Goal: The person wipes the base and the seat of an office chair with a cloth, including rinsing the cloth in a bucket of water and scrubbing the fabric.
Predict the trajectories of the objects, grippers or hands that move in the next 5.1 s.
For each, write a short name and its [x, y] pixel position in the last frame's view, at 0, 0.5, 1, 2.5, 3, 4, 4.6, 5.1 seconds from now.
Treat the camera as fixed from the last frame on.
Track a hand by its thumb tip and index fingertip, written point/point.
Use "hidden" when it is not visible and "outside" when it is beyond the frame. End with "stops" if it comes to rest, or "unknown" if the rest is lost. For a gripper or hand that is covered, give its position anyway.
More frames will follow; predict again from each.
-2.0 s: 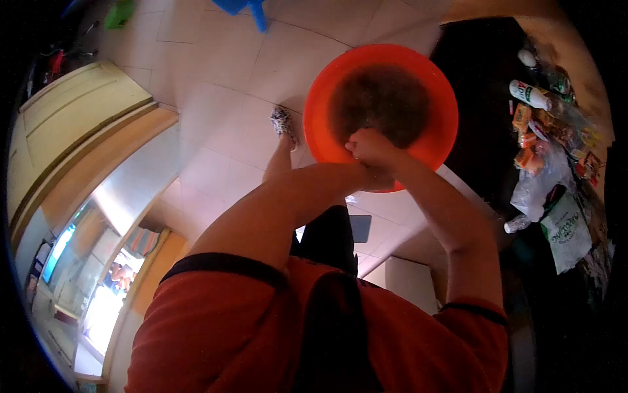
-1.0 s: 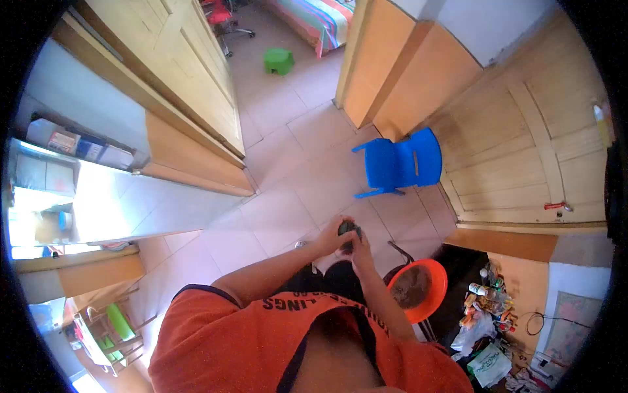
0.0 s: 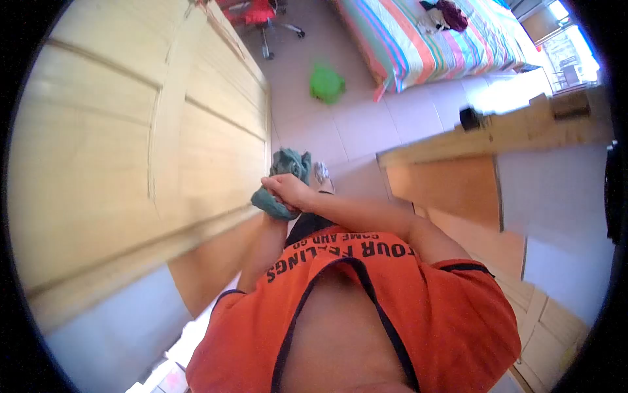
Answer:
green cleaning cloth: [285, 182] [301, 34] outside [277, 22] [283, 37] [292, 18] [291, 26] [276, 27]
black swivel office chair: [260, 12] [260, 12] [260, 12] [260, 12] [260, 12] [254, 6] [245, 12] [246, 13]
left hand: [270, 167]/[290, 167] [284, 18]/[296, 24] outside [269, 25]/[269, 26] [251, 27]/[247, 27] [226, 2]/[224, 0] [219, 15]/[215, 15] [224, 29]/[220, 30]
right hand: [264, 180]/[273, 197] [300, 39]/[299, 41] outside [274, 20]/[274, 24] [278, 35]/[276, 40] [290, 27]/[291, 28] [293, 32]/[293, 32] [267, 27]/[267, 28]

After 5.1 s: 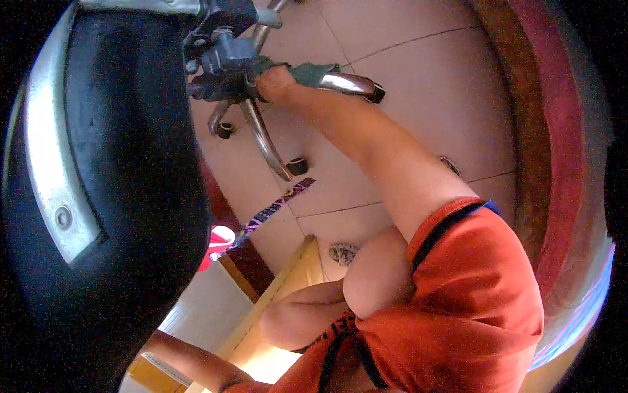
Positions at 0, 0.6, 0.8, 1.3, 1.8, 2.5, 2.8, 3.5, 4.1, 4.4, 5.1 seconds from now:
green cleaning cloth: [294, 75] [339, 84] [305, 87] [379, 106] [232, 124] [269, 161] [243, 129] [266, 152] [271, 60] [275, 78] [237, 103]
black swivel office chair: [162, 133] [156, 146] [158, 127] [153, 146] [155, 170] [155, 171] [162, 173] [150, 175] [156, 141] [147, 149] [143, 174]
left hand: [156, 298]/[150, 294] [191, 295]/[186, 291] [204, 280]/[200, 276] [214, 285]/[209, 280] [158, 295]/[154, 292] [140, 290]/[136, 288] [135, 286]/[131, 285] [124, 279]/[120, 278] [123, 264]/[123, 266] [126, 266]/[126, 268] [152, 321]/[145, 305]
right hand: [265, 89]/[268, 88] [344, 93]/[343, 71] [287, 89]/[285, 80] [398, 120]/[392, 109] [254, 136]/[243, 129] [277, 160]/[262, 156] [263, 152]/[252, 144] [267, 163]/[262, 147] [270, 85]/[281, 81] [261, 93]/[273, 87] [232, 138]/[227, 123]

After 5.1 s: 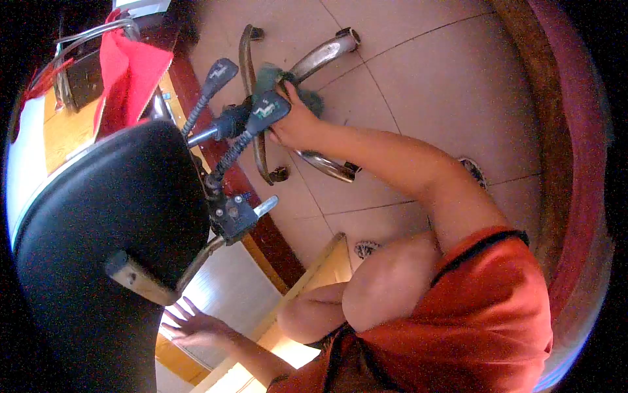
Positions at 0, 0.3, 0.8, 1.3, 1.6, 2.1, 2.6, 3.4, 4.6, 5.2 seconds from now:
green cleaning cloth: [280, 88] [268, 92] [324, 77] [341, 64] [351, 82] [381, 127] [425, 137] [261, 80] [354, 44] [332, 64]
black swivel office chair: [157, 172] [171, 173] [171, 173] [184, 167] [184, 167] [183, 149] [175, 133] [168, 135] [177, 138] [163, 132]
left hand: [170, 343]/[160, 319] [252, 241]/[250, 234] [321, 205]/[308, 200] [344, 172]/[308, 171] [324, 182]/[292, 175] [289, 182]/[270, 176] [338, 120]/[341, 124] [331, 133]/[331, 139] [329, 138]/[328, 146] [316, 152]/[298, 145]
right hand: [271, 131]/[265, 112] [278, 99]/[272, 94] [295, 93]/[292, 90] [353, 70]/[342, 54] [369, 91]/[358, 79] [399, 142]/[392, 137] [438, 138]/[438, 126] [280, 94]/[281, 86] [351, 43]/[353, 35] [326, 85]/[332, 59]

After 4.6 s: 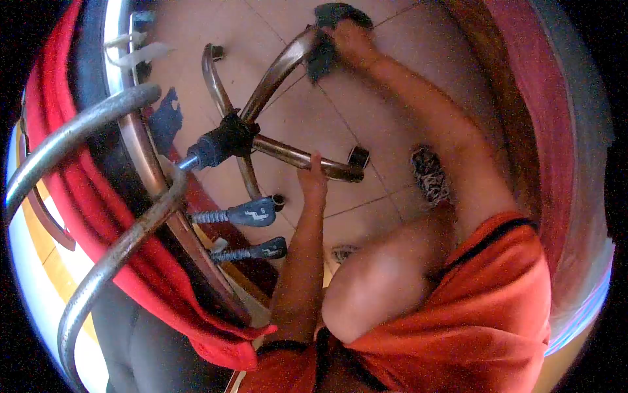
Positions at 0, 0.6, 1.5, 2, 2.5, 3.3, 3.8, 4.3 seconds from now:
green cleaning cloth: [329, 41] [308, 67] [444, 144] [463, 112] [363, 103] [387, 94] [417, 114] [466, 171]
black swivel office chair: [142, 187] [126, 178] [166, 128] [224, 194] [229, 193] [226, 197] [211, 216] [223, 271]
left hand: [316, 153]/[315, 161] [302, 170]/[281, 165] [366, 107]/[370, 113] [392, 174]/[389, 185] [374, 192]/[361, 187] [373, 188]/[349, 189] [334, 211]/[312, 215] [399, 190]/[369, 176]
right hand: [325, 40]/[325, 31] [305, 93]/[307, 61] [453, 175]/[443, 165] [454, 156]/[446, 116] [366, 111]/[361, 105] [392, 86]/[385, 74] [422, 137]/[416, 120] [466, 161]/[453, 157]

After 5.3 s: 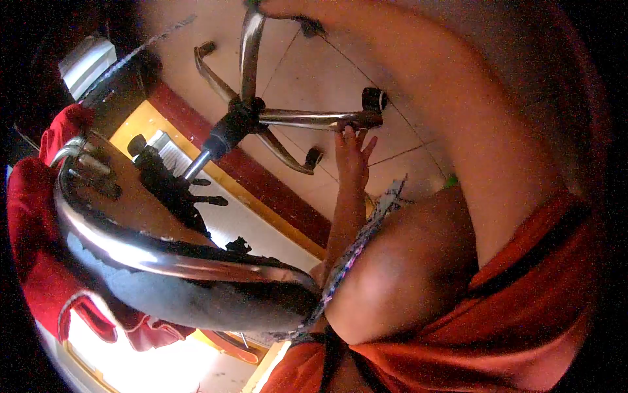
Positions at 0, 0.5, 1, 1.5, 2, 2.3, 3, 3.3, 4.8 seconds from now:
green cleaning cloth: [309, 26] [255, 106] [236, 73] [263, 95] [282, 54] [208, 142] [197, 138] [239, 108] [321, 186]
black swivel office chair: [157, 231] [165, 245] [162, 244] [164, 244] [164, 252] [170, 252] [175, 247] stops
left hand: [349, 128]/[342, 119] [350, 136]/[346, 127] [345, 134]/[345, 126] [348, 131]/[349, 123] [350, 130]/[348, 123] [346, 140]/[344, 133] [330, 217]/[326, 208] [337, 176]/[333, 166] [349, 191]/[361, 174]
right hand: [270, 3]/outside [281, 135]/[275, 131] [251, 120]/[244, 108] [260, 92]/[240, 90] [251, 4]/outside [213, 162]/[199, 154] [211, 163]/[206, 148] [242, 129]/[244, 112] [304, 214]/[316, 192]

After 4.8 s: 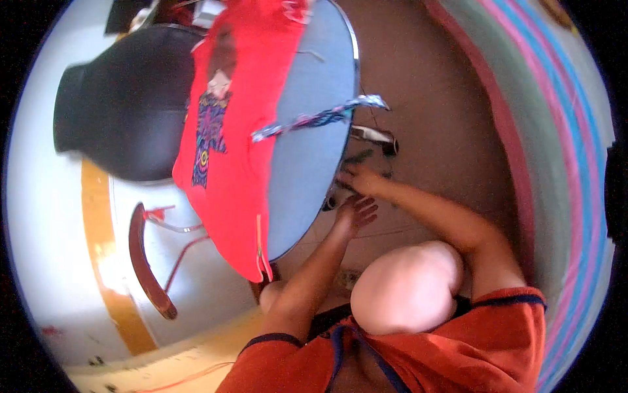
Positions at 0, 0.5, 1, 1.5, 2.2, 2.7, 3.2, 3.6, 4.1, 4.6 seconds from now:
green cleaning cloth: [353, 167] [361, 241] [337, 250] [331, 249] [322, 253] [316, 268] [300, 265] [294, 263] [282, 275] [282, 270]
black swivel office chair: [250, 138] [190, 213] [230, 183] [230, 183] [230, 183] [230, 183] [231, 200] [242, 191] [235, 199] [228, 208]
red garment with patterned print: [235, 128] [235, 128] [202, 87] [230, 32] [247, 54] stops
black scrap of seat leather: hidden hidden [243, 231] [243, 231] [243, 231] [235, 240] [238, 240] [259, 240] [266, 232] [256, 242]
left hand: [361, 192]/[369, 193] [343, 234]/[352, 225] [316, 243]/[329, 236] [310, 239]/[315, 234] [297, 243]/[301, 235] [281, 251]/[289, 241] [273, 256]/[276, 245] [266, 260]/[280, 244] [264, 265]/[265, 259] [265, 261]/[260, 254]
right hand: [336, 176]/[342, 178] [264, 267]/[221, 263] [102, 77]/[114, 73] outside [232, 255]/[236, 242] [227, 266]/[222, 263] [218, 266]/[215, 261] [214, 263]/[210, 242] [227, 249]/[232, 241] [224, 262]/[236, 260]

